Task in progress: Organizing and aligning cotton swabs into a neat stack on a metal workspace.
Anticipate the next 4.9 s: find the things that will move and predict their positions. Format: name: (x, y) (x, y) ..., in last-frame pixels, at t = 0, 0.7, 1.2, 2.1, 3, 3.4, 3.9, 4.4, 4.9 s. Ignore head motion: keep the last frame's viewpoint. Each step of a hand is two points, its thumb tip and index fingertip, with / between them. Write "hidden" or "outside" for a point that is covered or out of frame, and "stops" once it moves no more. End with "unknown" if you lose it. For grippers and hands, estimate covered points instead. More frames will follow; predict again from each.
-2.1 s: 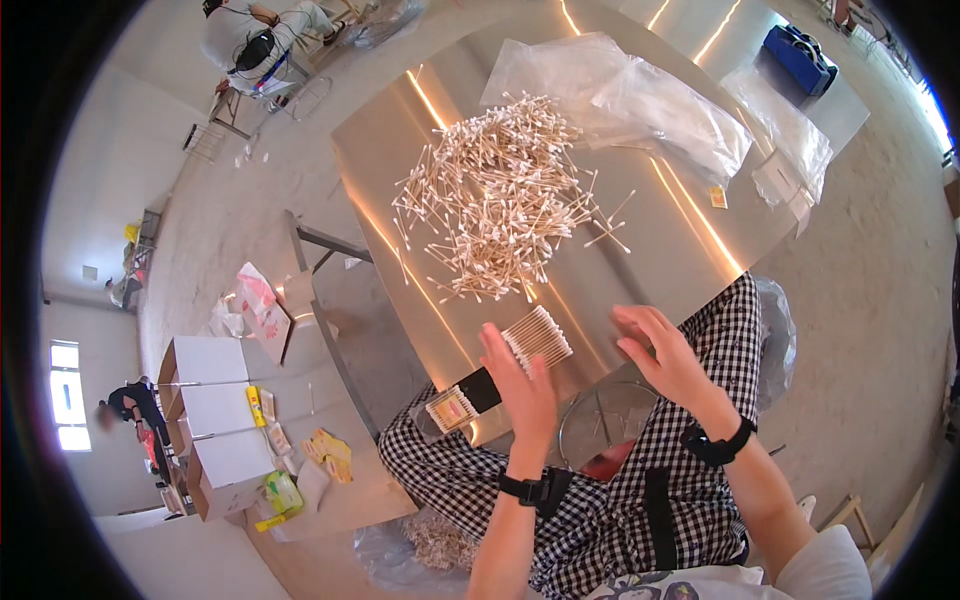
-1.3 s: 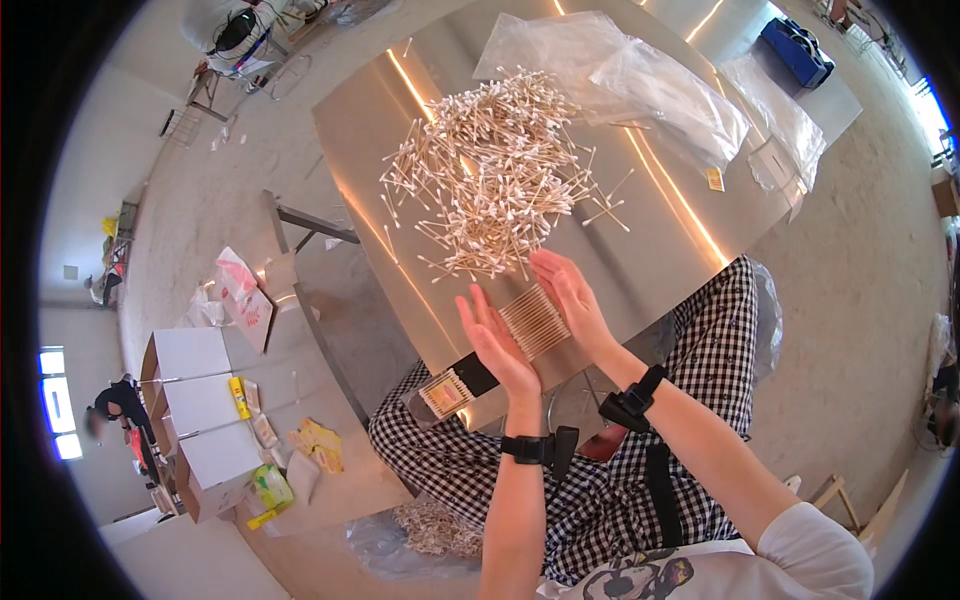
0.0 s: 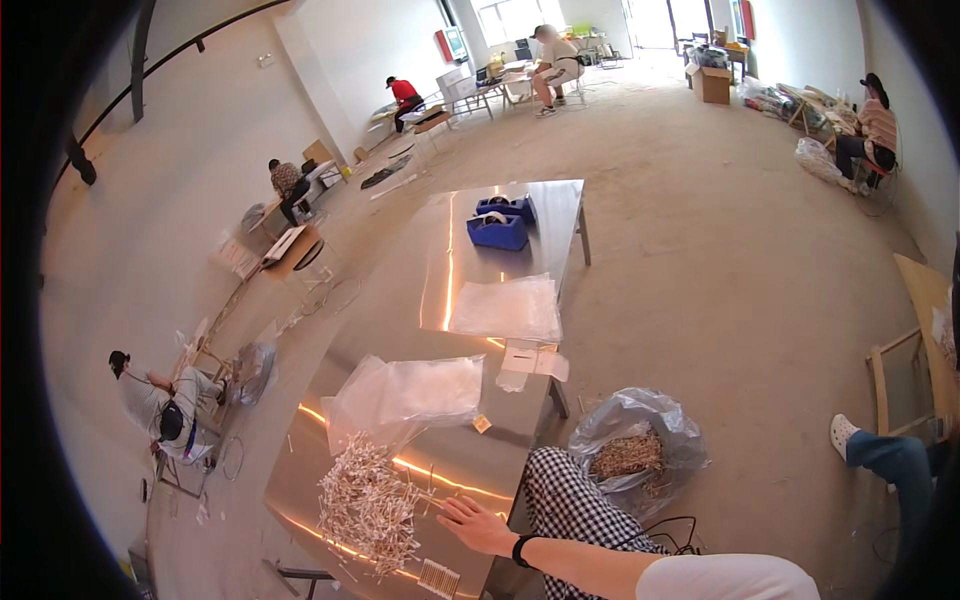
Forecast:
row of aligned cotton swabs: (438, 579) (438, 579) (438, 579) (438, 579) (452, 563) (449, 565) stops
left hand: outside outside (615, 523)/(598, 517) (556, 566)/(555, 556) (489, 555)/(443, 555) (486, 558)/(436, 558) (483, 559)/(433, 560) unknown
right hand: (457, 529)/(440, 514) (470, 522)/(453, 508) (617, 458)/(616, 441) (572, 544)/(571, 538) (454, 527)/(449, 521) (449, 530)/(444, 523) stops

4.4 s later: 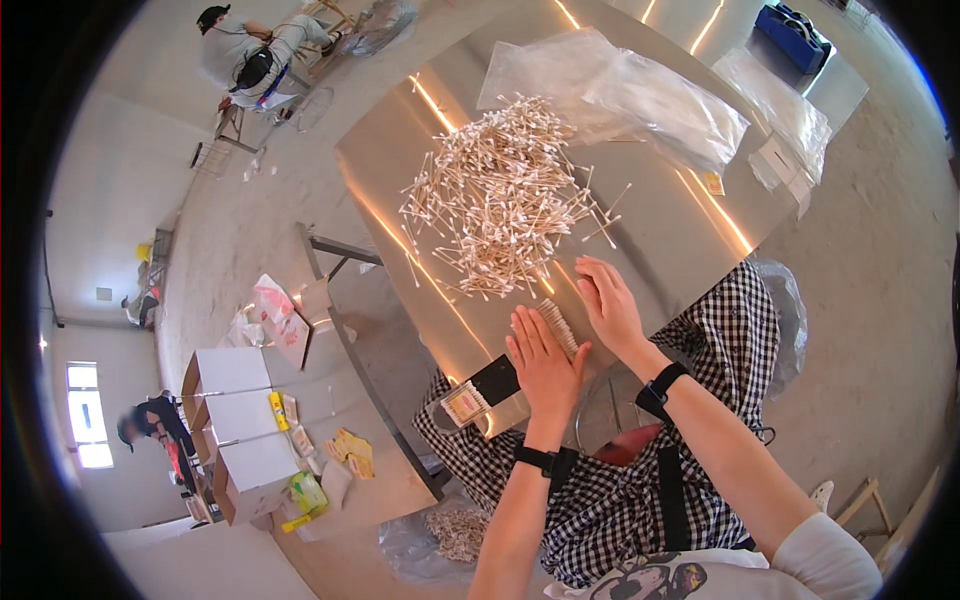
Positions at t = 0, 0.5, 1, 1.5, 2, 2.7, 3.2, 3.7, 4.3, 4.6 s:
green tissue pack: (306, 493) (306, 493) (306, 493) (306, 493) (306, 493) (306, 493) (306, 493) (315, 485) (324, 486) (334, 484)
right hand: (579, 282)/(581, 270) (583, 280)/(584, 268) (553, 299)/(542, 284) (574, 281)/(554, 269) (587, 296)/(569, 280) (600, 308)/(601, 295) (626, 284)/(624, 275) (648, 279)/(648, 270) (635, 303)/(638, 291) (631, 305)/(635, 292)

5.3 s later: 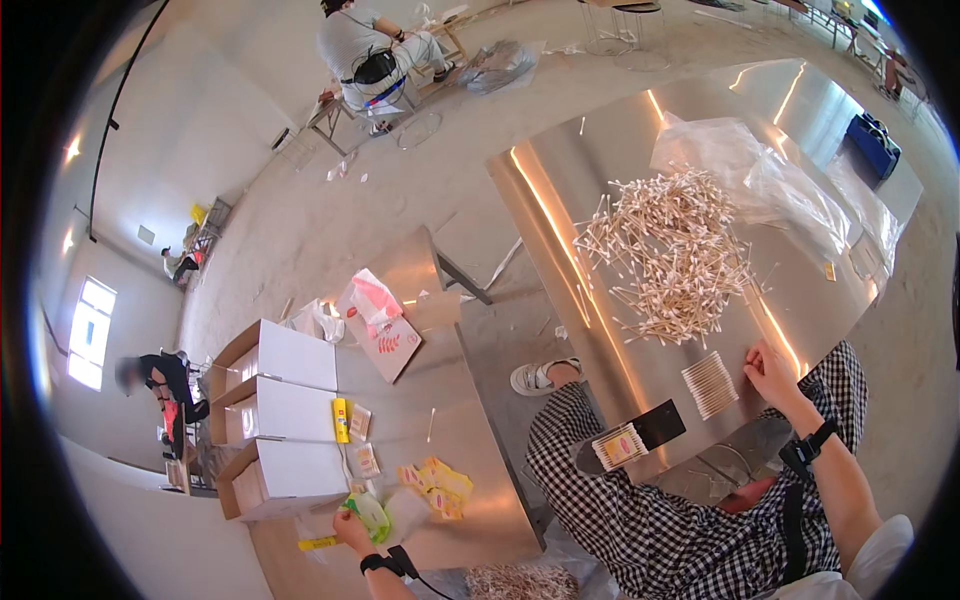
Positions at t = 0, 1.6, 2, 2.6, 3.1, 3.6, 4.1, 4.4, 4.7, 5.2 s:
green tissue pack: (367, 517) hidden hidden (328, 522) (294, 509) (359, 508) stops
white paper tissue: hidden hidden hidden (285, 511) (266, 501) (275, 520) (619, 546) (761, 446) (836, 408) (839, 413)
left hand: (352, 508)/(350, 512) (361, 507)/(362, 508) (335, 493)/(339, 495) (269, 523)/(272, 524) (272, 515)/(273, 516) (253, 534)/(253, 528) (529, 526)/(575, 537) (665, 442)/(683, 400) (808, 460)/(765, 386) (794, 439)/(784, 382)
right hand: (747, 370)/(753, 359) (734, 371)/(741, 364) (735, 370)/(741, 363) (751, 359)/(754, 352) (751, 356)/(754, 349) (743, 360)/(745, 353) (765, 463)/(710, 413) (823, 454)/(807, 385) (845, 423)/(858, 345) (854, 398)/(864, 325)

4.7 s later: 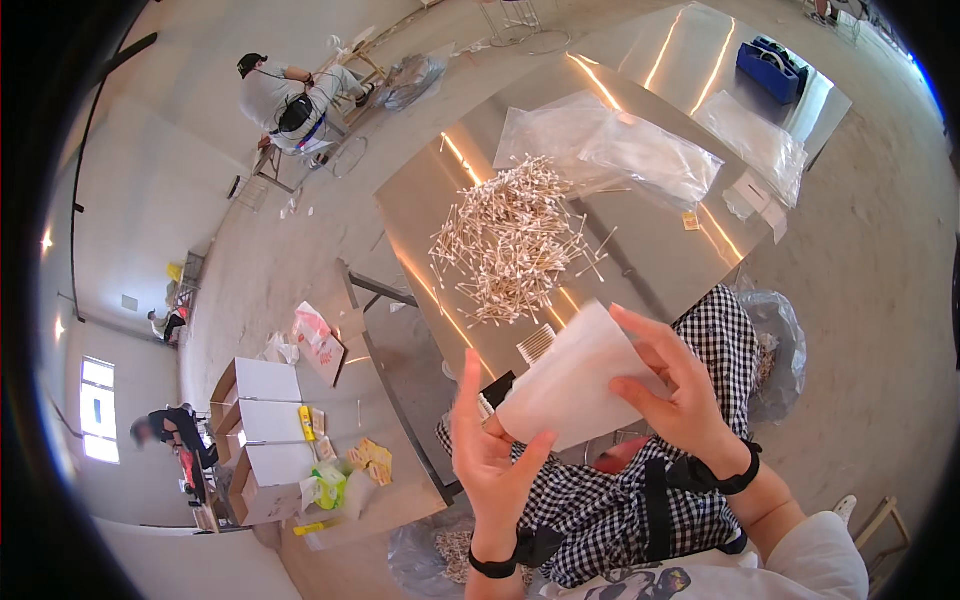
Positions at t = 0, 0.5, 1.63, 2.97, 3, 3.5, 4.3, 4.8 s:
white paper tissue: (582, 381) (580, 386) (581, 410) (619, 559) (620, 561) (618, 572) (598, 582) (581, 589)
left hand: (554, 429)/(463, 362) (529, 408)/(463, 360) (546, 415)/(542, 397) outside outside outside outside outside
right hand: (610, 396)/(613, 313) (622, 369)/(619, 291) (632, 363)/(621, 313) outside outside outside outside outside

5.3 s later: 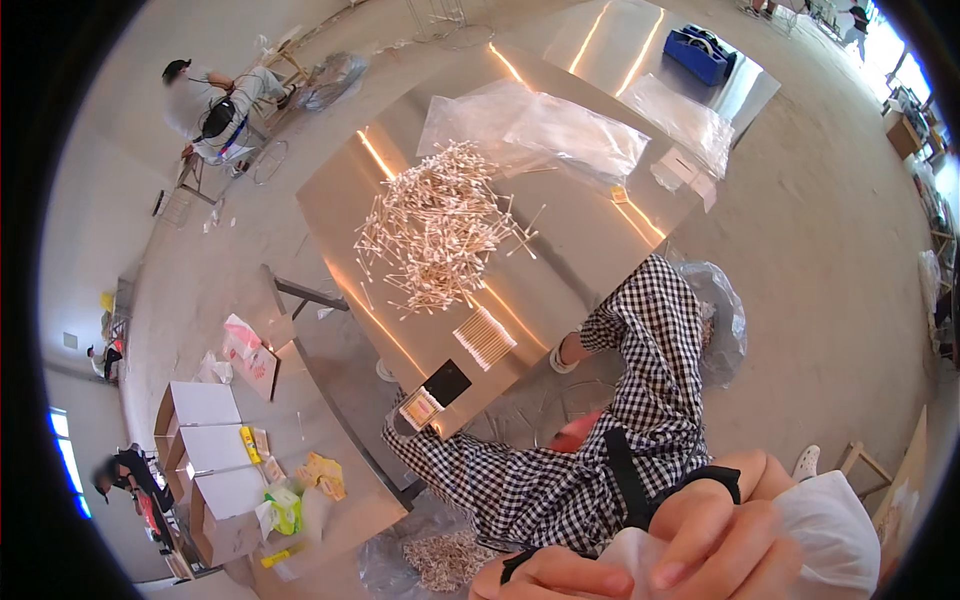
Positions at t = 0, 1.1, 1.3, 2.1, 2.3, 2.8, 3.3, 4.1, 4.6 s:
white paper tissue: (633, 561) (490, 350) (480, 355) (489, 354) (473, 369) (467, 363) (471, 367) (556, 528) (600, 514)
left hand: outside (440, 401)/(426, 364) (435, 403)/(402, 370) (492, 403)/(376, 360) (522, 403)/(437, 340) (464, 391)/(434, 370) (483, 407)/(423, 378) (509, 479)/(413, 426) (554, 458)/(474, 397)
right hand: outside (567, 318)/(527, 303) (555, 316)/(515, 300) (507, 360)/(502, 313) (502, 372)/(507, 320) (530, 351)/(528, 324) (510, 390)/(522, 345) (823, 549)/(751, 556) (820, 547)/(764, 564)

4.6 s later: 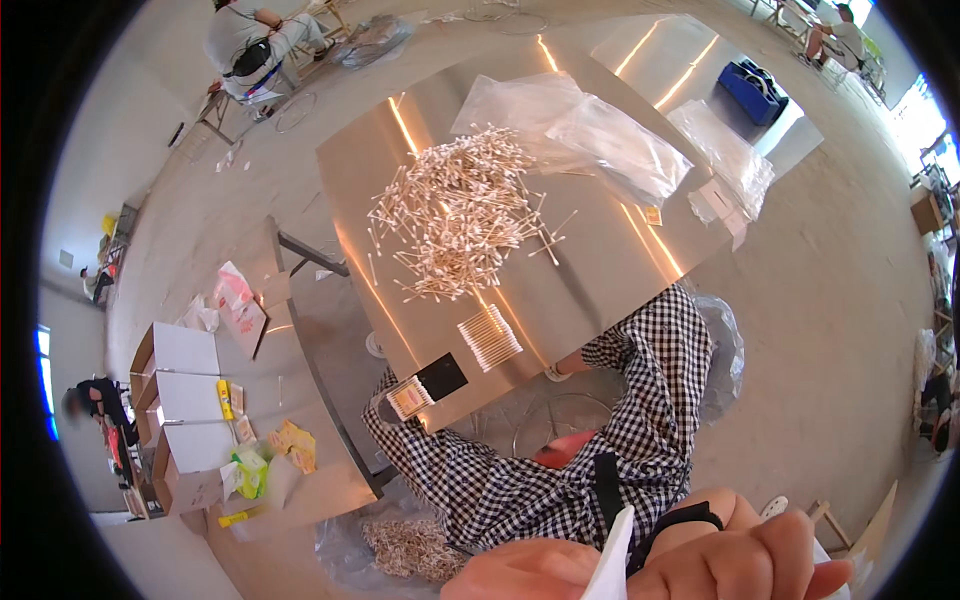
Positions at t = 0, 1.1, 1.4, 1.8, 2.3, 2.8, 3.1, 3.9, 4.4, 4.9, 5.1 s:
white paper tissue: (612, 561) (530, 391) (528, 368) (498, 379) (561, 563) (536, 580) (534, 580) (546, 599) (523, 536) (517, 346) (535, 347)
left hand: (561, 488)/(483, 407) (510, 410)/(494, 372) (496, 409)/(457, 354) (507, 404)/(429, 347) (478, 573)/(432, 512) outside/(431, 572) outside outside outside/(391, 588) (439, 417)/(393, 382) (430, 386)/(385, 372)
right hand: outside (538, 414)/(547, 367) (539, 364)/(546, 327) (532, 390)/(509, 369) (678, 593)/(660, 567) outside outside outside (555, 518)/(545, 496) (553, 349)/(551, 330) (569, 350)/(574, 325)

